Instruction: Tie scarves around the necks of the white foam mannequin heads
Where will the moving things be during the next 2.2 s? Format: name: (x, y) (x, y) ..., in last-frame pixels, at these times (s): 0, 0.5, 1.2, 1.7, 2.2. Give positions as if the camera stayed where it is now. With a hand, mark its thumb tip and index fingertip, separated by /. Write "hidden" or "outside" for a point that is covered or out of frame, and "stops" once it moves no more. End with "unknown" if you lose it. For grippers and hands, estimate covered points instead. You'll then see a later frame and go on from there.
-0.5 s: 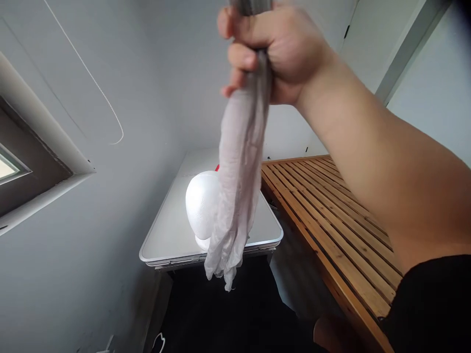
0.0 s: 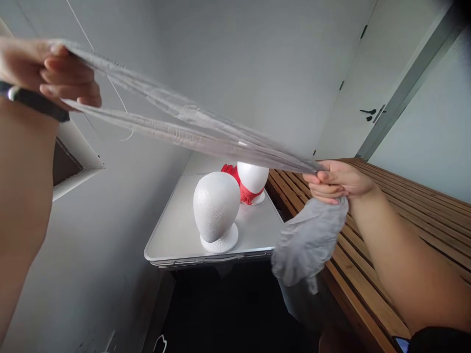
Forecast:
light gray scarf: (258, 154) (226, 155) (228, 248) (215, 264) (213, 256)
right hand: (316, 174)/(318, 184) (274, 158)/(274, 162) (234, 236)/(233, 249) (216, 251)/(216, 250) (209, 265)/(216, 273)

